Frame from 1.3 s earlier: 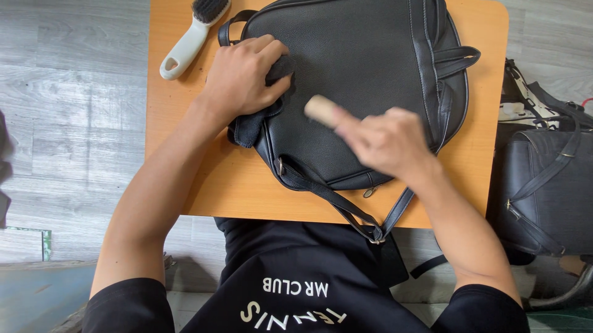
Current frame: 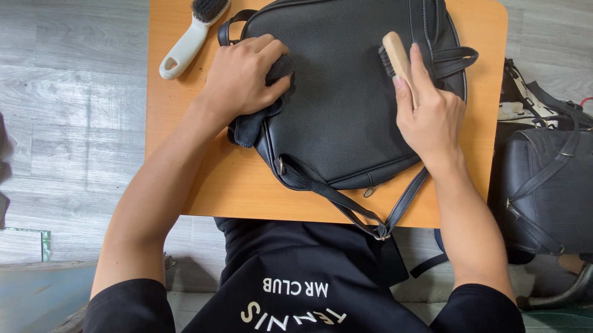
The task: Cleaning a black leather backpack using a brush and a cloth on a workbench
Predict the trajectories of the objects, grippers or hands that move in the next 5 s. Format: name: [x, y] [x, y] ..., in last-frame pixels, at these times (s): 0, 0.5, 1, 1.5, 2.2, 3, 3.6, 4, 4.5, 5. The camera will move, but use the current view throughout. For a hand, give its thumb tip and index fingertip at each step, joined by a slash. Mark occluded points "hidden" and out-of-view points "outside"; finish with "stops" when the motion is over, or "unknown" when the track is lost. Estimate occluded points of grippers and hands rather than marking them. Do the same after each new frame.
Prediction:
small wooden brush: [397, 65] [393, 64] [390, 66] [390, 65] [390, 65] [334, 89] [316, 34] [326, 32] [310, 55] [299, 79]
dark navy cloth: [261, 102] [293, 125] [286, 123] [306, 114] [269, 123] [216, 100] stops
left hand: [287, 76]/[279, 58] [338, 134]/[336, 124] [328, 133]/[329, 130] [354, 126]/[350, 125] [306, 116]/[302, 115] [259, 74]/[253, 57] stops
right hand: [400, 79]/[411, 50] [395, 83]/[402, 55] [393, 85]/[400, 56] [393, 84]/[401, 56] [393, 85]/[400, 56] [342, 109]/[333, 75] [319, 58]/[303, 19] [323, 58]/[311, 18] [316, 75]/[305, 35] [309, 91]/[285, 58]

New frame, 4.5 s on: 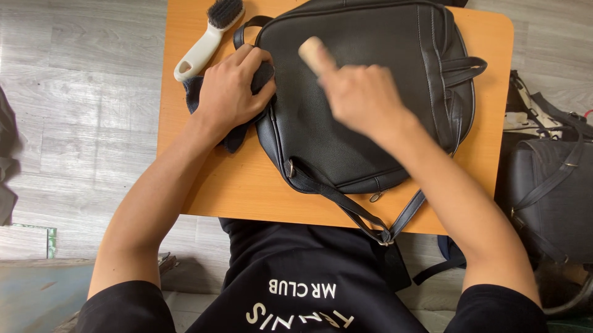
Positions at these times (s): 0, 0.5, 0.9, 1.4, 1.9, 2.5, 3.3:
small wooden brush: [322, 62] [310, 85] [324, 73] [353, 51] [320, 92] [355, 54] [370, 60]
dark navy cloth: [230, 102] [230, 102] [230, 102] [230, 102] [230, 101] [230, 102] [266, 116]
left hand: [273, 80]/[267, 65] [272, 79]/[267, 65] [273, 80]/[268, 65] [273, 79]/[268, 65] [274, 78]/[268, 64] [273, 79]/[269, 64] [319, 127]/[313, 112]
right hand: [327, 81]/[317, 43] [319, 97]/[298, 65] [330, 90]/[311, 56] [352, 78]/[343, 37] [330, 106]/[314, 67] [353, 83]/[345, 42] [374, 76]/[380, 44]

